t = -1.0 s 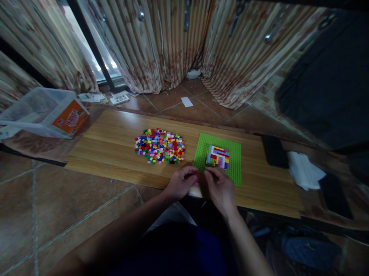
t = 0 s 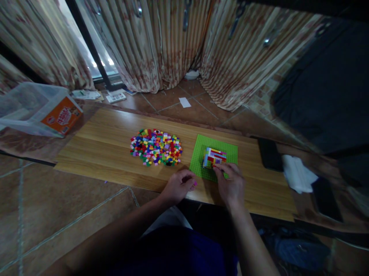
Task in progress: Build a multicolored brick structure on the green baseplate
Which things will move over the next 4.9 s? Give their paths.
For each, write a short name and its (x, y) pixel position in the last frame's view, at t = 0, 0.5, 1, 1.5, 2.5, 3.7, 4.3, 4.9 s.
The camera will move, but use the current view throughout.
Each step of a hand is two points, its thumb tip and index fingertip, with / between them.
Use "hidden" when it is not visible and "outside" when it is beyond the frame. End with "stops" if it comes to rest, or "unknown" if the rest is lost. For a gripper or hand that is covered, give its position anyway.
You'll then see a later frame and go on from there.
small pink brick: (194, 184) (194, 185) (194, 185) (193, 184) (156, 158) hidden hidden hidden
small dark blue brick: hidden hidden hidden hidden hidden (207, 181) (229, 184) (213, 166)
left hand: (197, 181)/(196, 180) (197, 181)/(196, 181) (196, 181)/(196, 181) (195, 181)/(195, 181) (157, 157)/(158, 156) (180, 167)/(181, 164) (174, 164)/(180, 158) (203, 169)/(208, 161)
right hand: (216, 167)/(214, 166) (213, 165)/(210, 165) (218, 164)/(215, 164) (215, 162)/(214, 165) (168, 163)/(169, 159) (211, 180)/(208, 174) (231, 186)/(227, 182) (217, 169)/(214, 167)

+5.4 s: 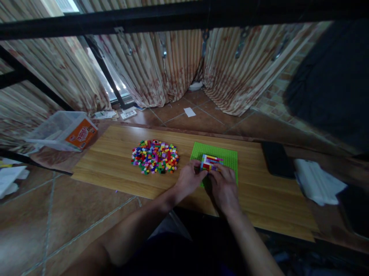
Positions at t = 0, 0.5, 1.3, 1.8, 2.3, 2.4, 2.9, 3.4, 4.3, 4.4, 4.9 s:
green baseplate with multicolored brick structure: (213, 164) (213, 164) (211, 168) (213, 174) (213, 175) (210, 174) stops
left hand: (205, 171)/(203, 165) (205, 171)/(203, 166) (197, 167)/(202, 167) (230, 214)/(233, 199) (204, 212)/(209, 211) (194, 207)/(200, 206) (148, 198)/(151, 199) (129, 185)/(135, 182) (143, 153)/(143, 144) (143, 153)/(143, 145) (151, 156)/(152, 152)
right hand: (211, 175)/(207, 172) (213, 174)/(212, 172) (226, 182)/(227, 175) (226, 153)/(222, 155) (212, 156)/(214, 161) (211, 157)/(212, 161) (209, 161)/(209, 165) (208, 161)/(210, 165) (206, 162)/(208, 166) (206, 162)/(207, 166) (188, 157)/(187, 156)

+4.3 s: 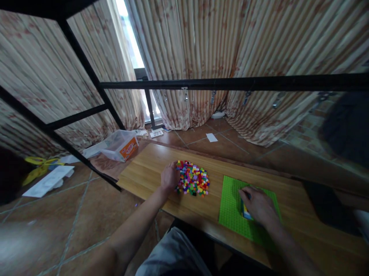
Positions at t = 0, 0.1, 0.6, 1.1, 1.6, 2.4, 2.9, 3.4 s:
small light blue brick: hidden hidden (190, 175) (194, 184) (196, 188) (203, 205) (231, 212) (239, 186)
small yellow brick: hidden hidden hidden (198, 183) (210, 191) hidden hidden hidden
left hand: (177, 170)/(178, 162) (178, 171)/(179, 163) (191, 175)/(190, 171) (197, 187)/(196, 181) (198, 191)/(199, 186) (204, 201)/(203, 196) (227, 209)/(225, 203) (240, 199)/(235, 178)
right hand: (240, 190)/(240, 195) (239, 190)/(239, 195) (223, 182)/(220, 180) (202, 187)/(199, 185) (209, 192)/(206, 189) (204, 209)/(199, 201) (233, 216)/(230, 209) (241, 187)/(240, 184)

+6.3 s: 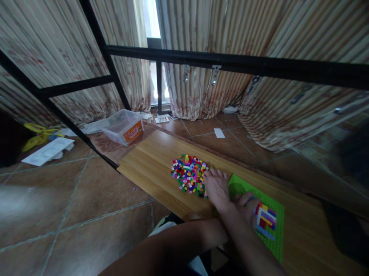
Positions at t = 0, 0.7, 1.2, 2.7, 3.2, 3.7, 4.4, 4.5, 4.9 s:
green baseplate with multicolored brick structure: (255, 215) (255, 215) (255, 215) (255, 215) (255, 215) (255, 215) (255, 215) (255, 215) (249, 210)
right hand: (205, 176)/(204, 177) (211, 173)/(208, 171) (212, 172)/(211, 172) (236, 196)/(231, 186) (269, 203)/(264, 201) (261, 197)/(253, 186) (260, 196)/(253, 184) (260, 196)/(254, 184) (273, 214)/(272, 204)

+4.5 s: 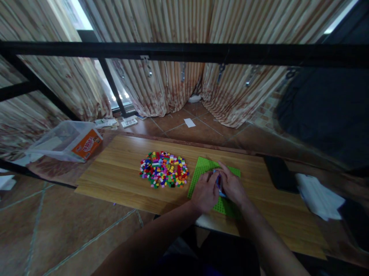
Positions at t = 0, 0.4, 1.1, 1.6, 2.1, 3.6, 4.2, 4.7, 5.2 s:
small lime green brick: hidden hidden hidden hidden hidden (186, 181) (192, 180) (195, 182) (203, 191)
small orange brick: hidden hidden hidden hidden hidden hidden (190, 184) (193, 184) (196, 191)
left hand: (217, 185)/(221, 173) (220, 188)/(221, 174) (185, 195)/(185, 178) (146, 163)/(143, 157) (144, 164)/(145, 158) (188, 180)/(187, 185) (188, 183)/(189, 179) (196, 187)/(195, 188) (201, 190)/(198, 192)
right hand: (220, 170)/(216, 162) (231, 182)/(232, 173) (203, 184)/(207, 170) (168, 170)/(179, 159) (155, 160)/(156, 154) (188, 185)/(184, 178) (195, 184)/(194, 178) (197, 185)/(196, 181) (205, 188)/(201, 187)

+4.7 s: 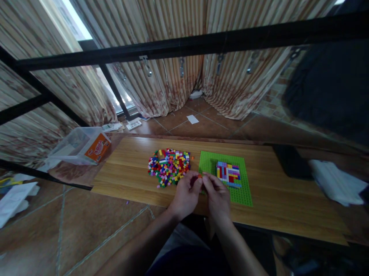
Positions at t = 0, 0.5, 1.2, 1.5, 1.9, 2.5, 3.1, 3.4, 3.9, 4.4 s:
small lime green brick: (201, 175) (210, 182) (247, 179) (237, 168) (229, 163) (228, 164) hidden hidden hidden hidden
small orange brick: (199, 176) (203, 183) hidden hidden hidden hidden (192, 167) (201, 168) (208, 178) (233, 189)
left hand: (203, 179)/(202, 180) (208, 182)/(205, 184) (182, 158)/(182, 160) (181, 161)/(182, 160) (181, 160)/(182, 160) (186, 163)/(185, 162) (192, 166)/(192, 165) (204, 170)/(204, 170) (209, 179)/(209, 178) (217, 190)/(218, 194)
right hand: (204, 177)/(203, 174) (212, 179)/(208, 180) (246, 181)/(247, 177) (238, 168)/(234, 166) (233, 162)/(227, 161) (230, 163)/(225, 163) (227, 162)/(224, 162) (227, 162)/(224, 162) (216, 187)/(214, 175) (235, 193)/(231, 184)

